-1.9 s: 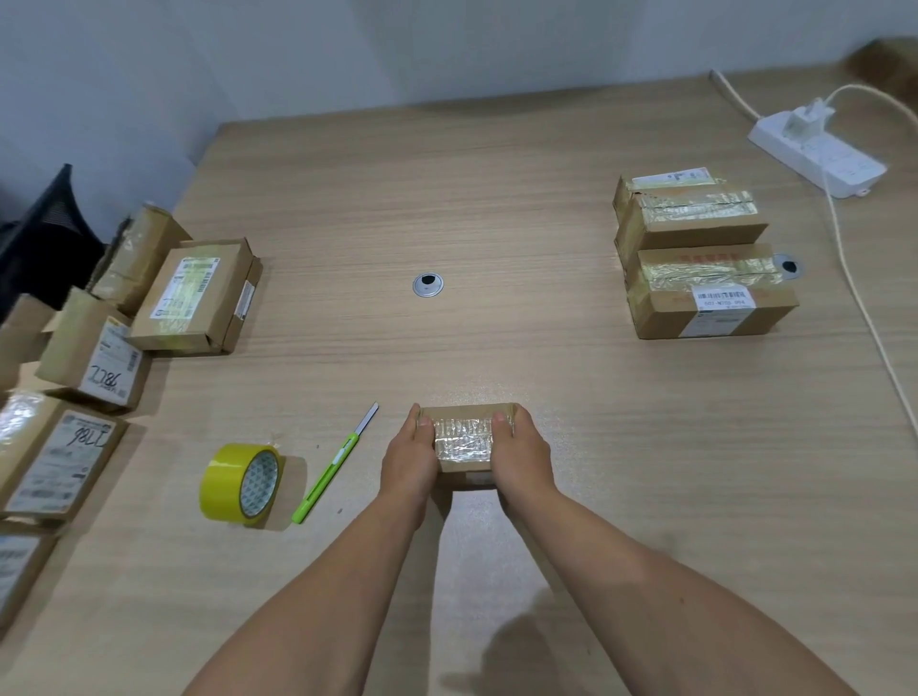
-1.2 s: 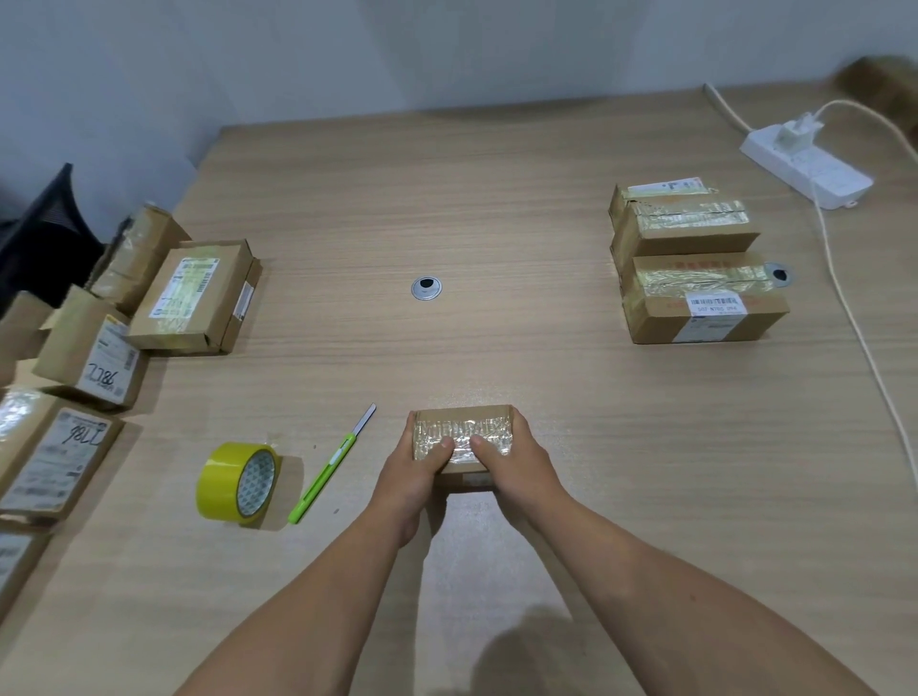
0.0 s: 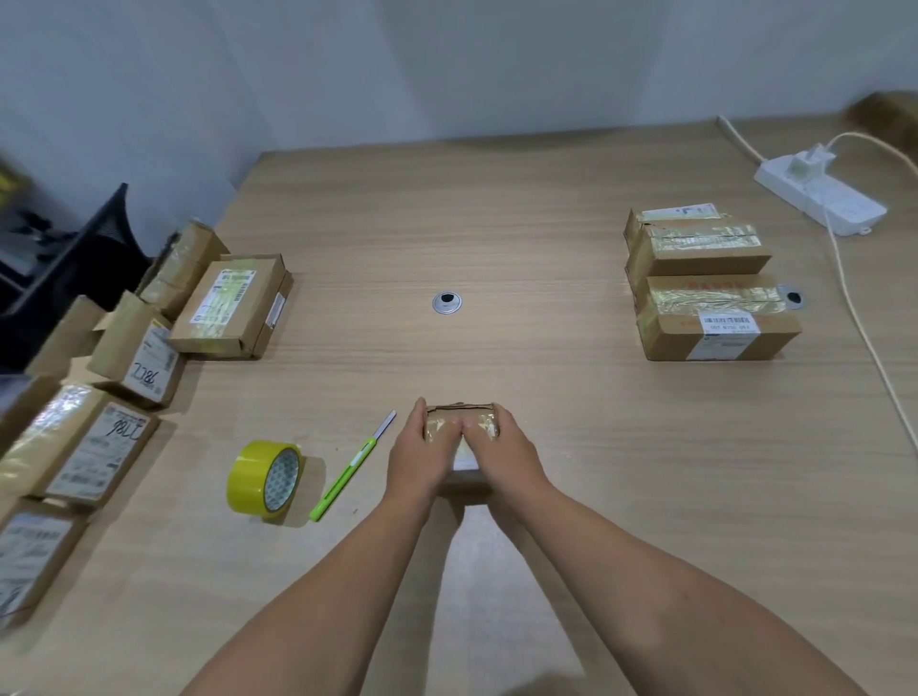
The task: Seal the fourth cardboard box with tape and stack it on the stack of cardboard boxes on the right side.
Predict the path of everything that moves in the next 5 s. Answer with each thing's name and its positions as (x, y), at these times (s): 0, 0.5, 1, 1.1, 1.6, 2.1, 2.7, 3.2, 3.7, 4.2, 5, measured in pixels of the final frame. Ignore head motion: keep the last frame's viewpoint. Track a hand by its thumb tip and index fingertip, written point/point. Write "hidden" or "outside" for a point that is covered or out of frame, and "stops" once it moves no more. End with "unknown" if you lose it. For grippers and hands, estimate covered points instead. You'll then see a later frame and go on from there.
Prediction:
small taped cardboard box: (462, 443) (459, 448) (455, 447) (457, 446) (450, 444) (462, 440) (458, 460) stops
left hand: (454, 414)/(422, 393) (432, 425)/(423, 403) (448, 434)/(415, 403) (447, 437)/(418, 404) (423, 430)/(416, 408) (402, 432)/(403, 412) (438, 444)/(432, 442) (417, 449)/(437, 455) (422, 439)/(425, 463) (416, 446)/(437, 455) (416, 462)/(430, 444)
right hand: (467, 414)/(489, 398) (479, 417)/(490, 401) (457, 433)/(482, 408) (465, 432)/(489, 402) (493, 421)/(488, 415) (495, 417)/(491, 422) (462, 446)/(486, 442) (489, 438)/(489, 442) (477, 434)/(493, 443) (491, 432)/(492, 447) (495, 442)/(488, 432)

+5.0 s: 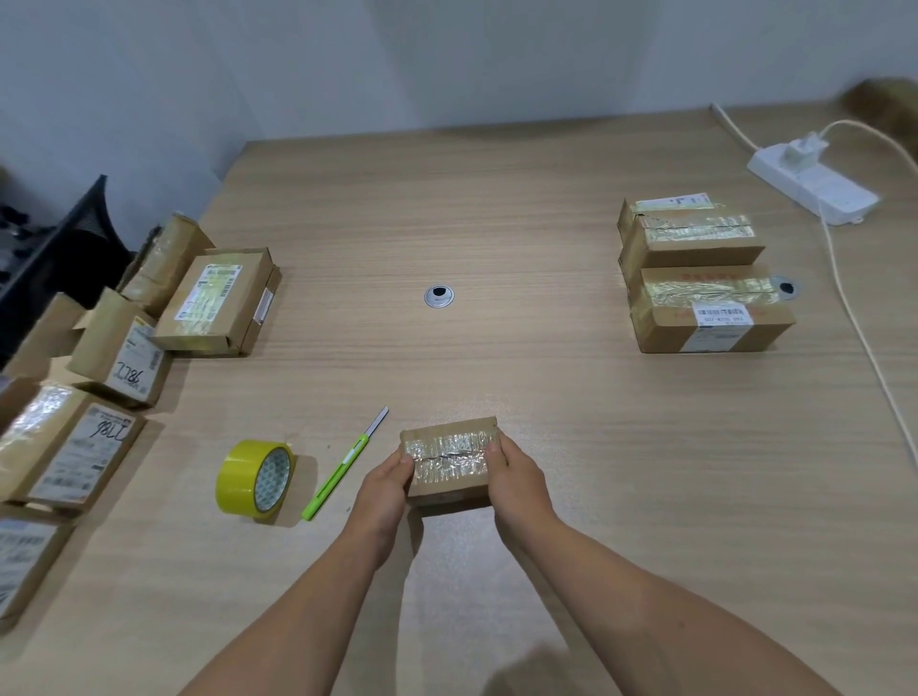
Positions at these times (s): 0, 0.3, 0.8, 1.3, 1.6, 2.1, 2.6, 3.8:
small taped cardboard box: (450, 459) (447, 453) (452, 424) (448, 427) (448, 425) (449, 427) (450, 428) (455, 439)
left hand: (409, 460)/(423, 441) (394, 450)/(414, 436) (406, 425)/(420, 405) (430, 418)/(440, 430) (421, 413)/(444, 432) (412, 388)/(434, 418) (417, 396)/(432, 428) (392, 434)/(411, 432)
right hand: (488, 438)/(482, 428) (506, 427)/(484, 427) (495, 394)/(477, 420) (445, 415)/(468, 415) (460, 408)/(464, 414) (456, 386)/(472, 409) (476, 389)/(477, 416) (491, 420)/(493, 425)

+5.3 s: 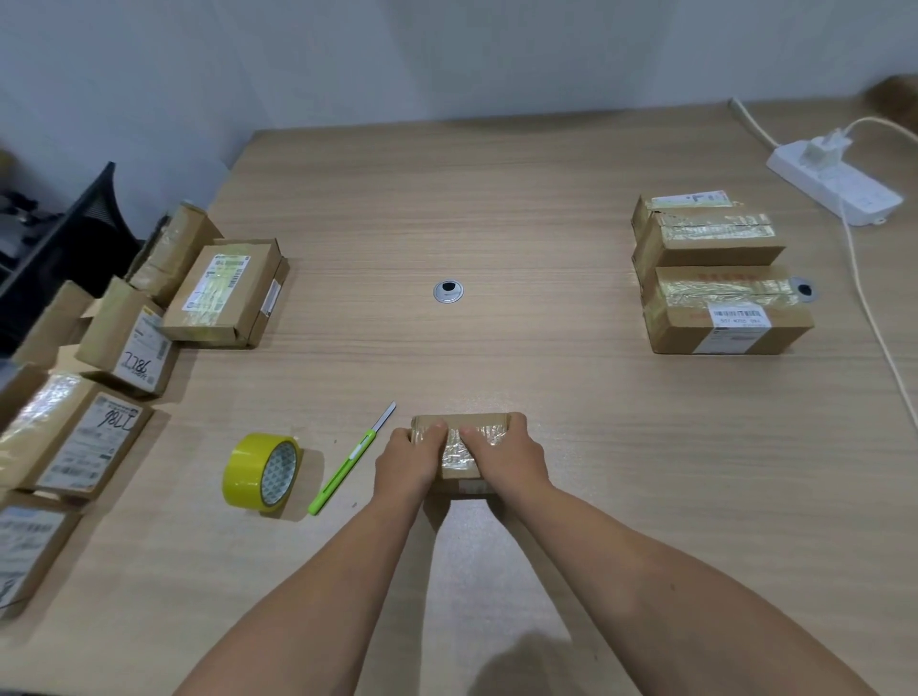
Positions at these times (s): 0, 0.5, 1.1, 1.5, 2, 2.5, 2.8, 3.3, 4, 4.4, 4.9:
small taped cardboard box: (460, 452) (462, 453) (460, 450) (469, 434) (461, 443) (446, 442) (450, 450) (471, 450) (607, 419) (652, 348) (666, 297)
left hand: (442, 421)/(433, 442) (428, 423)/(435, 441) (428, 445)/(440, 437) (424, 434)/(416, 408) (446, 445)/(454, 436) (396, 454)/(416, 451) (372, 460)/(378, 449) (406, 444)/(432, 448) (625, 409)/(630, 411) (740, 322)/(705, 333) (743, 252)/(737, 257)
right hand: (464, 425)/(492, 426) (479, 434)/(493, 418) (495, 438)/(501, 418) (501, 426)/(492, 431) (481, 426)/(473, 434) (505, 432)/(490, 449) (482, 437)/(466, 455) (501, 440)/(491, 439) (731, 409)/(701, 426) (819, 325)/(777, 336) (826, 256)/(781, 274)

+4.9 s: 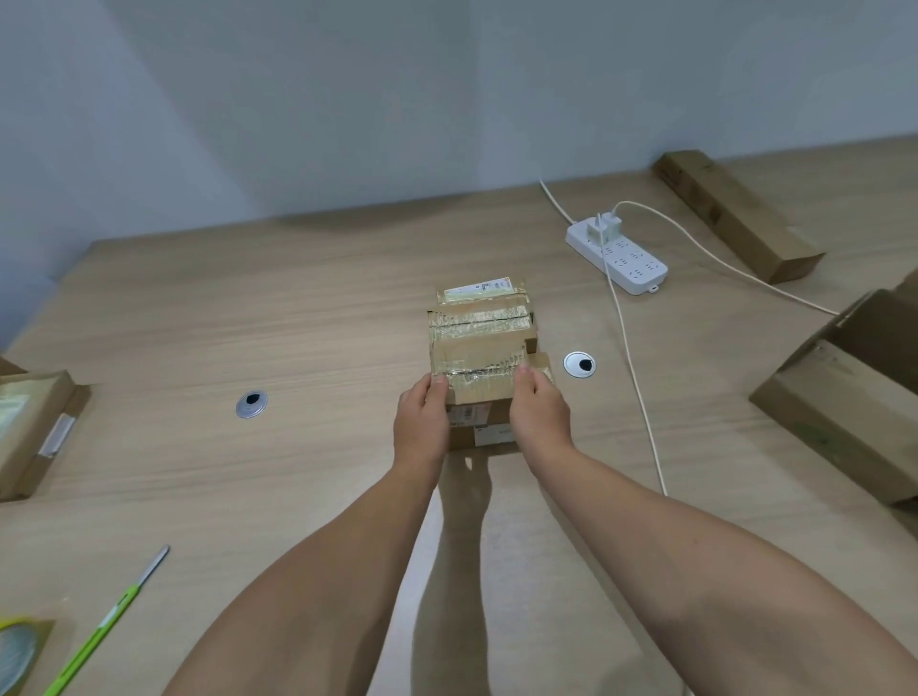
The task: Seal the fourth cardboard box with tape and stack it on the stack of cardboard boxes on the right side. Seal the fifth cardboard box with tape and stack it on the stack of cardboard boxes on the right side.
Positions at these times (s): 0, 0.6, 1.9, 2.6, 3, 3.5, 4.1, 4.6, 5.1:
small taped cardboard box: (480, 377) (479, 371) (497, 352) stops
left hand: (442, 372)/(453, 370) (448, 354)/(463, 359) (198, 619)/(215, 603) outside outside outside outside outside outside
right hand: (526, 362)/(509, 375) (521, 353)/(517, 353) (279, 571)/(281, 575) outside outside outside outside outside outside

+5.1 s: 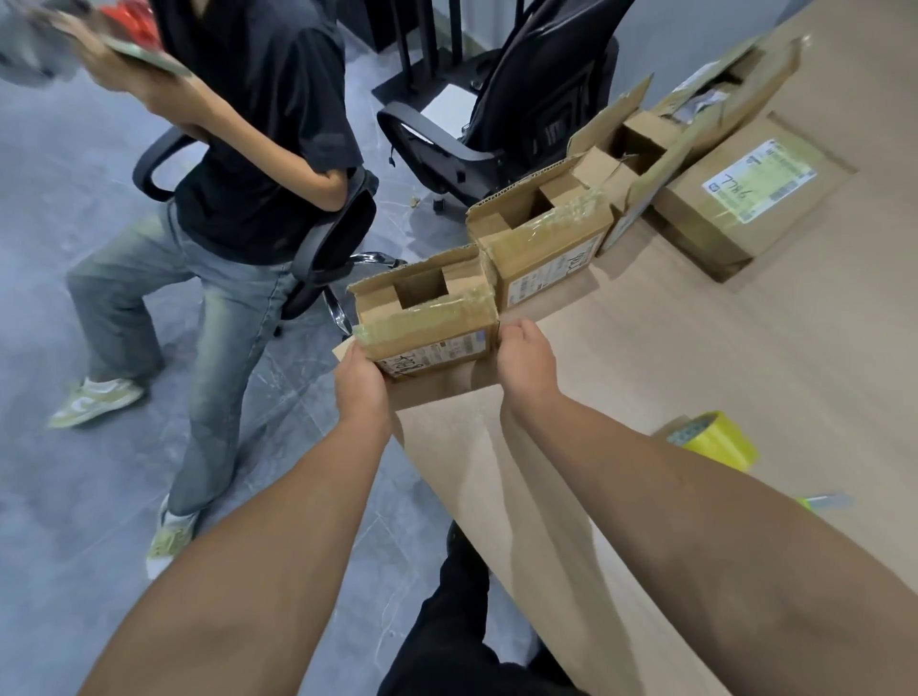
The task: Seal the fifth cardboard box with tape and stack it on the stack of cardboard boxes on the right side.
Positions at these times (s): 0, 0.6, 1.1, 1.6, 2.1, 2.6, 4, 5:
cardboard box with scribbled label: (426, 316) (539, 351) (624, 390) outside outside outside outside outside
open cardboard box with numbered label: (545, 234) (580, 233) (563, 253) stops
yellow tape roll: (714, 442) (714, 442) (714, 442) (714, 442) (714, 442) (714, 442) (692, 469) (852, 534)
left hand: (370, 344)/(392, 339) (464, 367)/(493, 367) (526, 404)/(564, 403) (847, 475)/(884, 497) outside (883, 601)/(899, 647) (725, 435)/(727, 446) outside
right hand: (510, 329)/(493, 338) (646, 357)/(611, 380) (759, 415)/(716, 443) outside outside outside outside outside

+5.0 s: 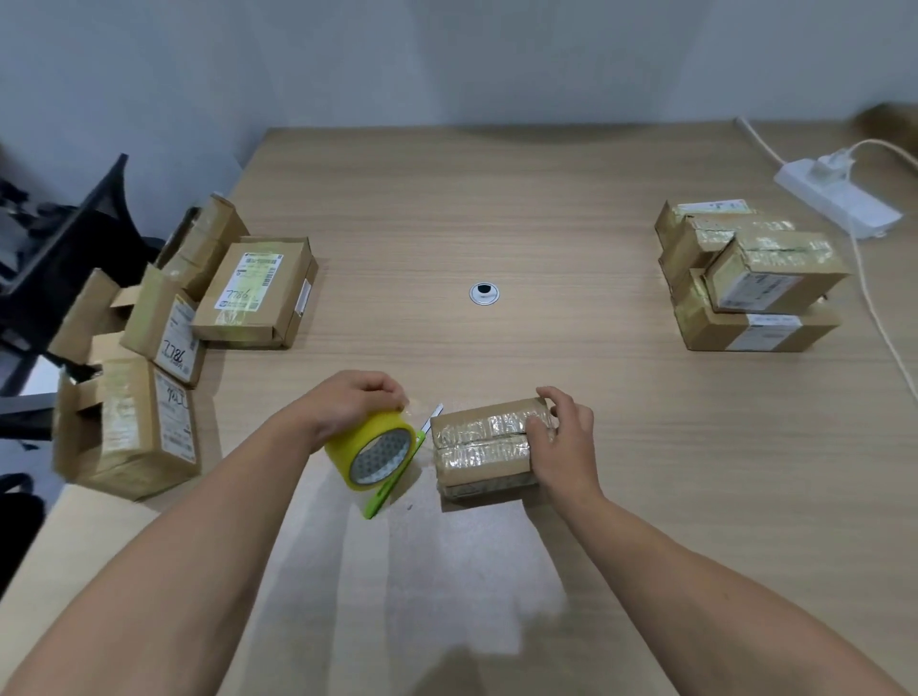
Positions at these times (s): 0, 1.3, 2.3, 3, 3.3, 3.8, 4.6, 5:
cardboard box with scribbled label: (492, 449) (504, 466) (496, 496) (498, 494) (495, 495) (490, 489) (493, 485) (490, 478)
yellow tape roll: (372, 448) (490, 445) (498, 468) (499, 470) (498, 472) (512, 460) (508, 459) (459, 468)
left hand: (400, 403)/(402, 407) (542, 420)/(530, 420) (534, 428)/(512, 435) (534, 431)/(513, 428) (528, 431)/(513, 432) (568, 422)/(538, 427) (532, 451)/(520, 459) (498, 456)/(462, 471)
right hand: (532, 418)/(530, 393) (559, 419)/(550, 431) (560, 422)/(547, 440) (551, 423)/(546, 435) (551, 424)/(551, 465) (560, 447)/(547, 449) (537, 422)/(518, 440) (534, 426)/(529, 455)

